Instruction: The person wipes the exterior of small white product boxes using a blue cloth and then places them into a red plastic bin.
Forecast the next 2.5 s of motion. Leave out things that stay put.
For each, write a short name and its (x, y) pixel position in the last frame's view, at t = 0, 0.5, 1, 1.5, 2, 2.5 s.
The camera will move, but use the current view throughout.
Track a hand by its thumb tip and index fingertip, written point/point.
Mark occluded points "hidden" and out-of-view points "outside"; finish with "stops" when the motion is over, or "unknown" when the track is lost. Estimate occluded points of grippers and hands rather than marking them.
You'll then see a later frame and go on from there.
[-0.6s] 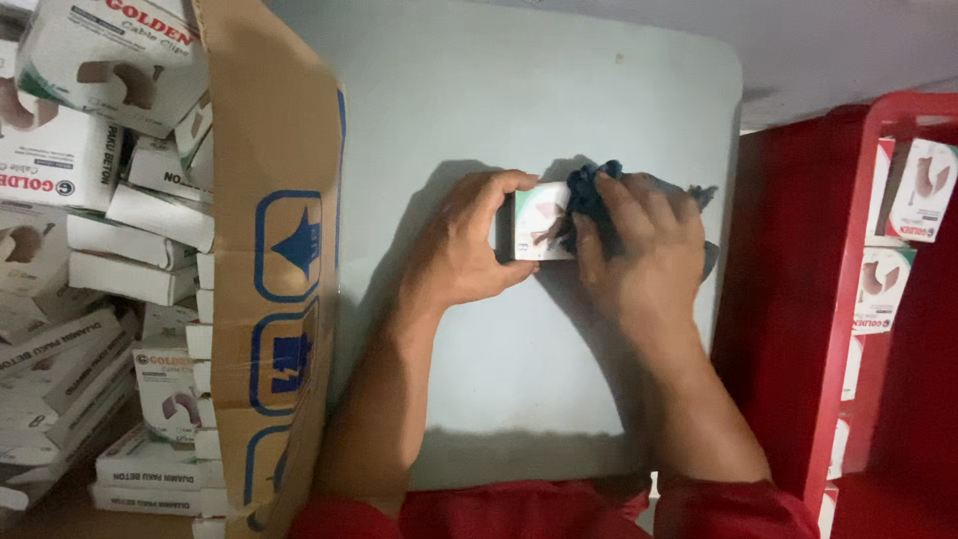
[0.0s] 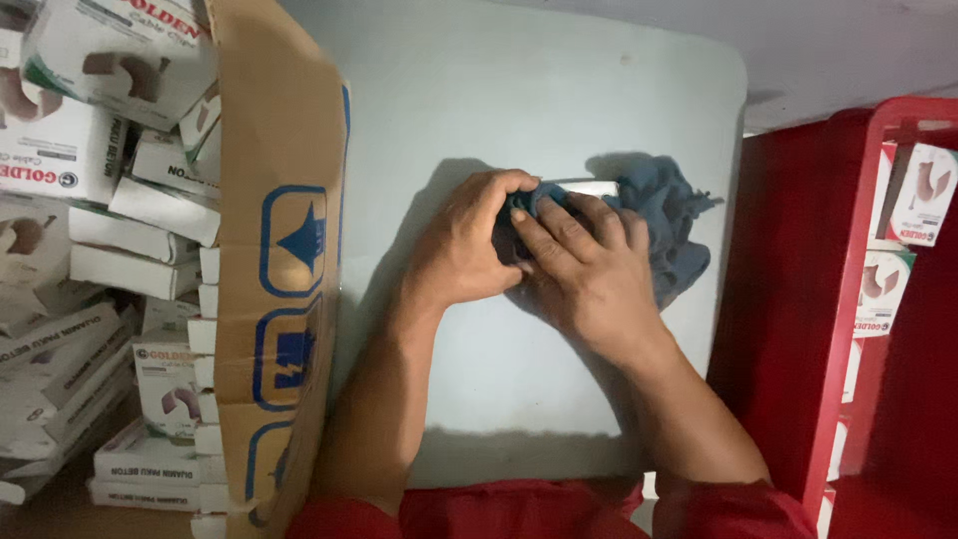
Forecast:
small white cable clip box: (566, 217) (546, 202) (556, 207) (556, 209) (551, 220) (546, 223)
blue cloth: (636, 225) (631, 223) (639, 219) (652, 219) (663, 224) (643, 221)
left hand: (520, 269)/(534, 180) (505, 251)/(509, 180) (515, 260)/(520, 179) (519, 259)/(524, 177) (519, 268)/(528, 180) (512, 270)/(526, 175)
right hand: (527, 260)/(513, 215) (527, 275)/(512, 232) (539, 278)/(524, 234) (553, 271)/(537, 227) (574, 226)/(585, 183) (531, 262)/(515, 211)

